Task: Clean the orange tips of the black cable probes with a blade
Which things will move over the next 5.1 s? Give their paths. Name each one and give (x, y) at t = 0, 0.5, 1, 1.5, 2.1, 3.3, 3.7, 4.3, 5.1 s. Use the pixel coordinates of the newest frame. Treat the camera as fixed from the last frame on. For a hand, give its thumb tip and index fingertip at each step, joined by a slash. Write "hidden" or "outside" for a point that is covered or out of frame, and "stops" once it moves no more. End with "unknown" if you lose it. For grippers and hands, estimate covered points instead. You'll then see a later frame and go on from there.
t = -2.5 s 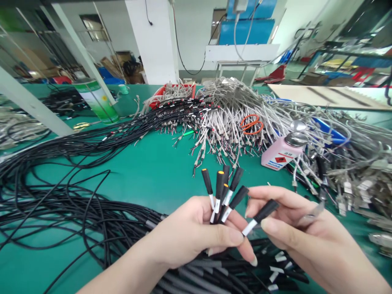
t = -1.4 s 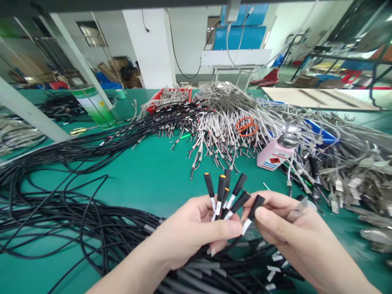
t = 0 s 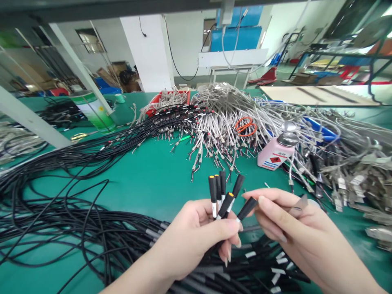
small metal craft blade: (298, 207) (292, 204) (289, 216) (299, 204) (286, 213) (294, 211) (279, 198) (268, 209) (252, 225)
bunch of black orange-tipped cable probes: (222, 204) (223, 206) (221, 201) (233, 217) (232, 213) (227, 216) (225, 215) (222, 211) (227, 214)
black orange-tipped cable probe: hidden hidden hidden (249, 202) (244, 198) (242, 200) (235, 196) (230, 191) (236, 194)
left hand: (244, 222)/(236, 229) (248, 225)/(235, 228) (239, 211)/(242, 232) (259, 240)/(233, 231) (261, 244)/(253, 211) (253, 224)/(241, 237) (247, 224)/(239, 238) (244, 219)/(234, 230) (256, 228)/(238, 232)
right hand: (256, 197)/(245, 198) (258, 199)/(247, 192) (253, 208)/(242, 197) (262, 204)/(249, 190) (246, 216)/(234, 202) (261, 211)/(246, 205) (259, 198)/(248, 190) unknown

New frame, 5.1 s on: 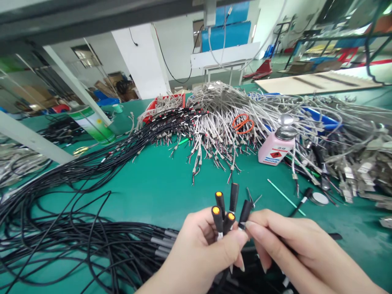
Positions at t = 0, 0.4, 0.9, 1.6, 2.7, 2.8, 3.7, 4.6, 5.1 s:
small metal craft blade: (252, 229) (247, 227) (246, 228) (256, 212) (278, 205) (282, 204) (275, 197) (284, 203) (283, 204)
bunch of black orange-tipped cable probes: (225, 219) (226, 219) (224, 215) (223, 217) (223, 216) (227, 216) (223, 223) (231, 228) (232, 230)
black orange-tipped cable probe: (234, 198) (234, 198) (232, 196) (233, 198) (237, 201) (242, 204) (248, 209) (257, 218) (257, 219)
left hand: (256, 232)/(239, 238) (257, 231)/(240, 238) (250, 225)/(236, 233) (248, 231)/(235, 240) (249, 230)/(247, 226) (254, 238)/(242, 226) (259, 243)/(238, 236) (271, 258)/(246, 246) (281, 275)/(248, 247)
right hand: (248, 230)/(262, 263) (252, 229)/(265, 267) (249, 228)/(262, 265) (256, 213)/(273, 249) (268, 189)/(265, 206) (273, 185)/(267, 201) (261, 203)/(252, 189) (263, 207)/(254, 203) (260, 208)/(252, 202)

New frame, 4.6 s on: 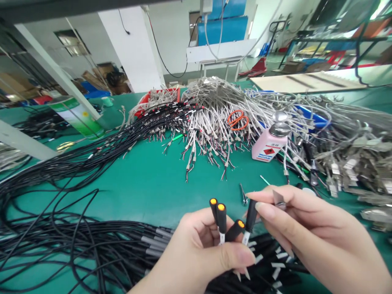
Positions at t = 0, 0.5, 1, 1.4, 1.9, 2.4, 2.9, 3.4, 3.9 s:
small metal craft blade: (279, 200) (278, 202) (276, 198) (277, 205) (278, 208) stops
bunch of black orange-tipped cable probes: (224, 227) (225, 229) (226, 226) (223, 221) (222, 196) stops
black orange-tipped cable probe: (251, 216) (251, 217) (250, 216) (256, 213) (254, 220) (252, 227) (251, 227) (251, 229) (253, 231)
left hand: (264, 258)/(240, 245) (275, 276)/(241, 246) (262, 257)/(245, 246) (253, 241)/(240, 237) (208, 180)/(197, 167) (273, 277)/(253, 267) (270, 274)/(256, 269) (270, 276)/(246, 269) (273, 281)/(254, 279)

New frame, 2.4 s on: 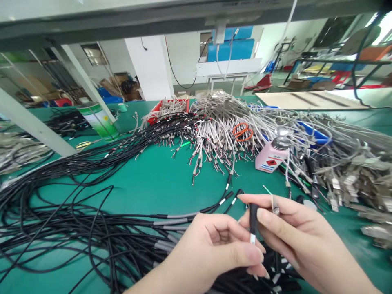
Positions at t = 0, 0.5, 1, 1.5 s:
left hand: (269, 254)/(254, 250) (266, 252)/(256, 251) (267, 254)/(248, 252) (269, 260)/(254, 260)

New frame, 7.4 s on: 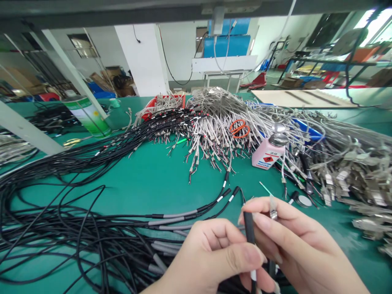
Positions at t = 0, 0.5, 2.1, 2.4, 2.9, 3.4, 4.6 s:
small metal craft blade: (273, 210) (270, 195) hidden hidden hidden (278, 200) hidden
bunch of black orange-tipped cable probes: (225, 193) (223, 196) (198, 185) (207, 188) (221, 188) (249, 211) (277, 207)
black orange-tipped cable probe: hidden hidden (195, 186) (205, 187) (219, 188) (244, 216) (237, 204)
left hand: (266, 251)/(249, 263) (225, 222)/(221, 210) (234, 209)/(227, 215) (235, 214)/(236, 220) (234, 212)/(237, 218) (259, 250)/(234, 239) (247, 229)/(234, 231)
right hand: (255, 211)/(245, 209) (251, 198)/(245, 195) unknown

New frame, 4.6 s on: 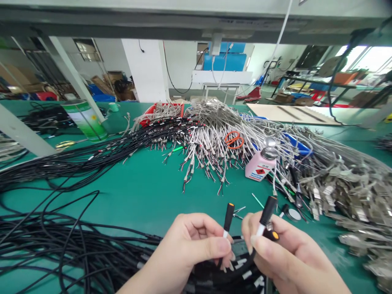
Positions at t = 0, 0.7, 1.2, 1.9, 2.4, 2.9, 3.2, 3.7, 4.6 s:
small metal craft blade: hidden hidden (273, 277) (242, 222) (238, 225) (241, 224) (243, 223) (244, 218) (245, 217)
bunch of black orange-tipped cable probes: (265, 224) (265, 225) (264, 222) (297, 265) stops
black orange-tipped cable probe: (228, 218) (227, 215) (229, 216) (231, 223) (231, 224) (233, 225) (229, 222) stops
left hand: (237, 244)/(225, 246) (232, 235)/(236, 247) (233, 238)/(232, 248) (232, 239)/(236, 260) (232, 239)/(234, 260) (234, 240)/(233, 259) (230, 235)/(232, 258) (234, 240)/(234, 259) (239, 248)/(219, 250)
right hand: (252, 232)/(248, 242) (254, 237)/(252, 243) (254, 229)/(246, 220) (261, 216)/(251, 211) (243, 233)/(241, 233) (244, 231)/(243, 240) (242, 229)/(239, 229) (249, 229)/(244, 225) (250, 225)/(246, 221)

